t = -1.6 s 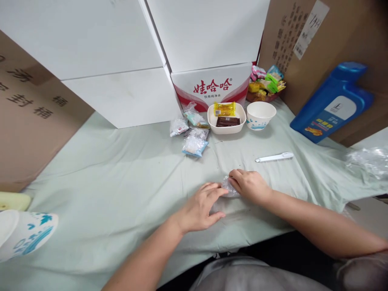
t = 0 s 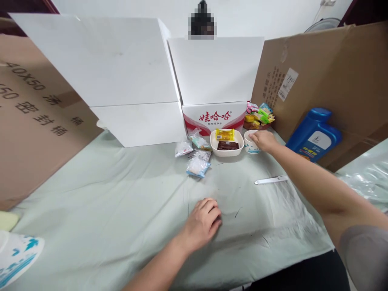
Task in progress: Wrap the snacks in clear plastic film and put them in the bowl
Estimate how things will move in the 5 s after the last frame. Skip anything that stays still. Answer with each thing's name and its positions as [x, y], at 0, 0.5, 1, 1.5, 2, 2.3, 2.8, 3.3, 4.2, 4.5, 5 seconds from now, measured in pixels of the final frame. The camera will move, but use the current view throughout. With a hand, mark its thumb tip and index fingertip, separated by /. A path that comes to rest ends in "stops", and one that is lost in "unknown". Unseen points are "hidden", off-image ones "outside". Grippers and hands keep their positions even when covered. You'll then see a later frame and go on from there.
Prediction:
blue snack packet: [198, 167] [196, 171] [221, 201] [220, 204] [219, 203] [220, 206] [219, 193] [218, 194] [220, 201] [221, 202] [225, 177]
clear plastic film: [198, 166] [196, 170] [221, 200] [221, 201] [215, 201] [215, 202] [217, 190] [218, 194] [216, 213] [215, 224] [220, 214]
left hand: [218, 220]/[220, 218] [209, 207]/[212, 199] [212, 211]/[219, 196] [216, 212]/[216, 193] [205, 201]/[206, 198] [211, 209]/[206, 191] [186, 195]/[182, 190] [193, 191]/[195, 185] [223, 246]/[213, 249] [211, 222]/[212, 191] [212, 237]/[211, 192]
right hand: [250, 134]/[253, 138] [206, 178]/[198, 170] [246, 198]/[239, 189] [234, 204]/[225, 196] [243, 192]/[238, 184] [231, 212]/[223, 197] [256, 189]/[252, 190] [242, 191]/[240, 189] [240, 208]/[238, 201] [232, 213]/[226, 192] [233, 180]/[226, 172]

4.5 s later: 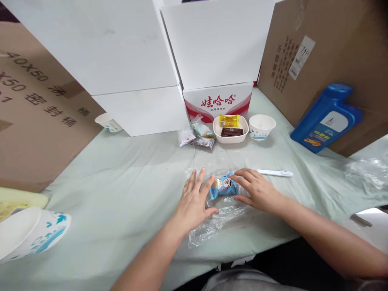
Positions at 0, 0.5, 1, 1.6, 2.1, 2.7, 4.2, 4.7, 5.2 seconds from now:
blue snack packet: [224, 187] [228, 163] [231, 126] stops
clear plastic film: [218, 206] [223, 198] [220, 195] [220, 182] [219, 190] [216, 189] [216, 185] [217, 180] [215, 180]
left hand: [214, 204]/[215, 176] [216, 218]/[214, 177] [215, 217]/[213, 181] [206, 226]/[206, 215] [200, 205]/[196, 206] [199, 203]/[194, 203] [189, 182]/[187, 180] [193, 177]/[190, 176] [186, 170]/[181, 166]
right hand: [235, 196]/[228, 177] [236, 166]/[229, 158] [230, 170]/[226, 167] [251, 193]/[250, 194] [251, 201]/[244, 191] [249, 191]/[241, 180] [242, 172]/[238, 170] [241, 164]/[240, 163] [240, 164]/[241, 163]

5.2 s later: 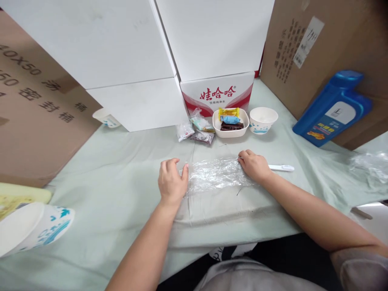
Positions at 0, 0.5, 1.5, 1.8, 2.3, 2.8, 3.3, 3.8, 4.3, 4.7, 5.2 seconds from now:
clear plastic film: [215, 175] [227, 173] [222, 176] [220, 174] [216, 174] [216, 179] [221, 177] [226, 189] [224, 184] [232, 190] [228, 186]
left hand: [185, 165]/[180, 161] [216, 190]/[216, 172] [195, 197]/[198, 197] [191, 196]/[194, 196] [186, 186]/[188, 188] [185, 176]/[183, 175] [196, 177]/[197, 174] [200, 183]/[206, 172] [223, 206]/[236, 199] [224, 211]/[243, 208] [225, 208]/[236, 205]
right hand: [240, 159]/[241, 157] [251, 148]/[251, 147] [253, 190]/[251, 185] [253, 180]/[252, 186] [251, 175]/[248, 178] [246, 171]/[245, 173] [243, 172]/[246, 168] [251, 195]/[239, 187] [273, 180]/[235, 182] [237, 168]/[227, 168] [232, 168]/[225, 165]

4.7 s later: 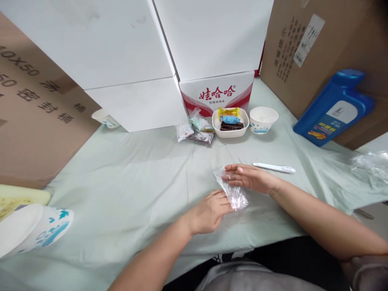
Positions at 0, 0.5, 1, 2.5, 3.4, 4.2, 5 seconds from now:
clear plastic film: [232, 191] [229, 187] [231, 194] [225, 194] [223, 191] [253, 113] hidden
left hand: [224, 213]/[243, 209] [225, 209]/[236, 207] [213, 191]/[223, 191] [219, 198]/[225, 175] [219, 196]/[221, 197] [219, 195]/[224, 191] [217, 192]/[222, 188]
right hand: [237, 169]/[227, 169] [232, 169]/[225, 165] [234, 173]/[224, 164] [227, 183]/[227, 182] [229, 195]/[225, 195] [251, 109]/[254, 114] [208, 121]/[206, 121]

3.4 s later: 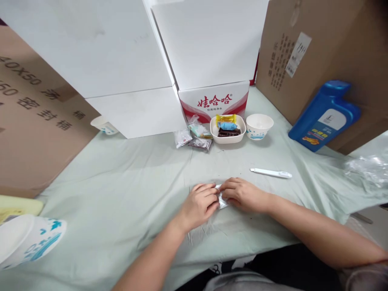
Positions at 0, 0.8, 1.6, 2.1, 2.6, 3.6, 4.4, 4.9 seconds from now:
clear plastic film: [221, 197] [249, 119] hidden hidden hidden hidden hidden hidden
green and yellow snack packets: [198, 129] [198, 129] [194, 131] [212, 170] [211, 181] [214, 185] [221, 192] [218, 197]
clear plastic film: [196, 127] [196, 127] [193, 129] [211, 173] [212, 183] [212, 186] [223, 191] [220, 197]
film-wrapped brown snack: [201, 143] [201, 143] [201, 143] [201, 143] [201, 143] [201, 143] [213, 158] [177, 170]
left hand: [218, 202]/[220, 203] [217, 202]/[222, 198] [216, 199]/[220, 194] [208, 186]/[205, 173] [209, 189]/[209, 179] [219, 196]/[206, 173] [212, 194]/[214, 187] [205, 189]/[208, 190]
right hand: [227, 201]/[223, 202] [247, 116]/[250, 121] [206, 128]/[204, 128] [228, 182]/[221, 184] [226, 184]/[222, 179] [223, 195]/[219, 191] [222, 162]/[219, 147] [194, 173]/[188, 171]

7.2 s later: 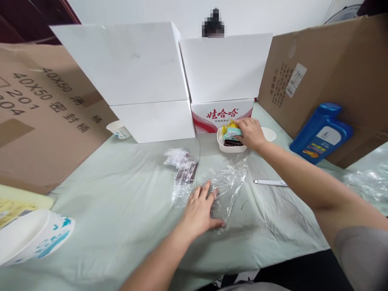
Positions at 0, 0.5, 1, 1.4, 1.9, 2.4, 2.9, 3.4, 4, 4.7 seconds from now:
clear plastic film: [222, 188] [220, 194] [236, 192] [238, 198] [238, 200] [247, 208] [243, 208] [237, 203] [239, 199] [235, 200]
white utility knife: [270, 183] [270, 183] [270, 183] [286, 174] [294, 176] stops
left hand: [221, 224]/[218, 191] [219, 217]/[216, 191] [208, 202]/[213, 189] [223, 251]/[227, 212] [211, 225]/[212, 230] [220, 225]/[224, 228] [219, 219]/[217, 219] [212, 197]/[211, 191] [209, 197]/[211, 191] [206, 199]/[207, 190]
right hand: [235, 137]/[234, 123] [233, 203]/[216, 175] [269, 205]/[261, 185] [289, 177]/[285, 173] [267, 234]/[262, 231] [276, 233]/[275, 232] [270, 200]/[272, 197] [269, 190]/[266, 178] [268, 176]/[263, 178] [268, 182]/[268, 181]

